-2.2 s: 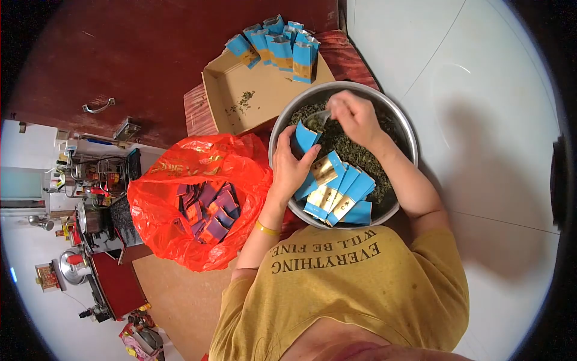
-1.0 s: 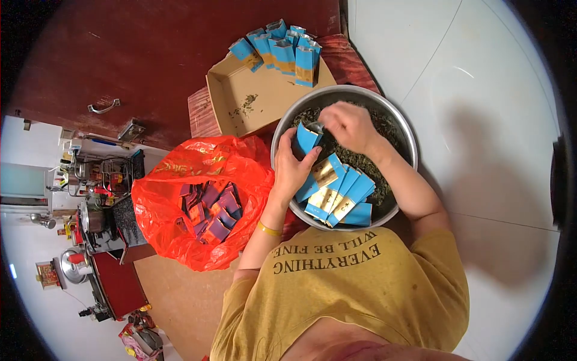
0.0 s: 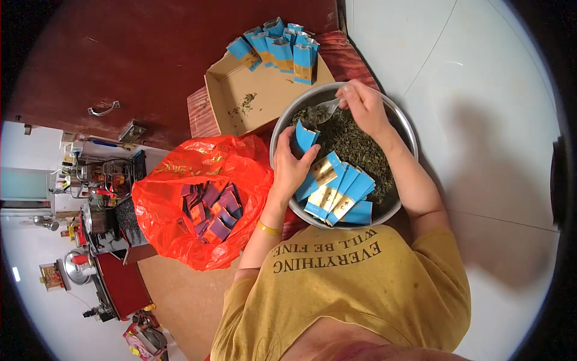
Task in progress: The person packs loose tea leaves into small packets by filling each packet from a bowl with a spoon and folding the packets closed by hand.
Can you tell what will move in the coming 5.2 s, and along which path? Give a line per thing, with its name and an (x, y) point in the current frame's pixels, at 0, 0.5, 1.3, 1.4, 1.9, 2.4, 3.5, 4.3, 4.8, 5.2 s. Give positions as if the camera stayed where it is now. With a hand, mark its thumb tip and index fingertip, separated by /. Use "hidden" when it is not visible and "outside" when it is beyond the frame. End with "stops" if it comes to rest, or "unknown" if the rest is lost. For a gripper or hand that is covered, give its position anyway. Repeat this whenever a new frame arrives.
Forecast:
blue and gold tea packet: (306, 137) (304, 139) (299, 145) (302, 145) (310, 153) (305, 144) (301, 68) stops
blue and gold tea packet: (320, 174) (320, 174) (320, 174) (320, 174) (320, 174) (320, 174) (320, 174) (322, 164) (312, 146) (313, 142)
left hand: (317, 148)/(294, 127) (316, 147)/(293, 127) (313, 149)/(288, 123) (314, 149)/(290, 121) (303, 145)/(304, 144) (300, 140)/(299, 132) (303, 142)/(302, 142) (321, 179)/(315, 153) (318, 160)/(302, 136) (315, 158)/(293, 131)
right hand: (343, 89)/(339, 96) (316, 128)/(320, 125) (319, 146)/(312, 134) (321, 146)/(314, 134) (323, 156)/(320, 148) (314, 138)/(312, 128) (310, 61)/(316, 55) (338, 112)/(339, 109) (319, 118)/(317, 123) (323, 126)/(318, 124)

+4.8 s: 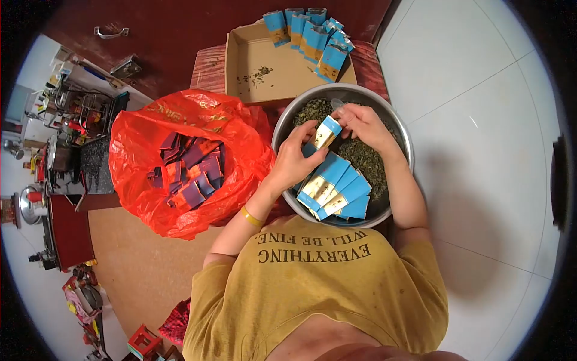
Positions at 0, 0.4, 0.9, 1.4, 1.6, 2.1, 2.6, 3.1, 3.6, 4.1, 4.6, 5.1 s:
clear plastic spoon: (338, 105) (338, 105) (338, 105) (338, 105) (338, 105) (338, 105) (338, 105) (338, 105) (338, 105) (345, 109) (347, 106) (338, 119)
blue and gold tea packet: (323, 136) (324, 133) (301, 141) (310, 138) (319, 138) (320, 140) (323, 147) (325, 149) (322, 145) (322, 142) (317, 140) (316, 140)
left hand: (325, 152)/(315, 123) (321, 149)/(310, 116) (311, 143)/(303, 113) (312, 144)/(313, 122) (317, 148)/(315, 122) (322, 153)/(316, 120) (330, 158)/(326, 132) (330, 158)/(328, 131) (329, 155)/(323, 126) (328, 153)/(323, 126) (325, 149)/(317, 124) (323, 148)/(315, 125)
right hand: (340, 113)/(333, 117) (338, 121)/(332, 118) (325, 136)/(322, 134) (332, 131)/(323, 127) (327, 133)/(325, 142) (326, 131)/(330, 146) (330, 143)/(332, 139) (332, 145)/(335, 142) (328, 140)/(331, 143) (354, 119)/(360, 117) (358, 105)/(357, 103) (346, 109)/(344, 115)

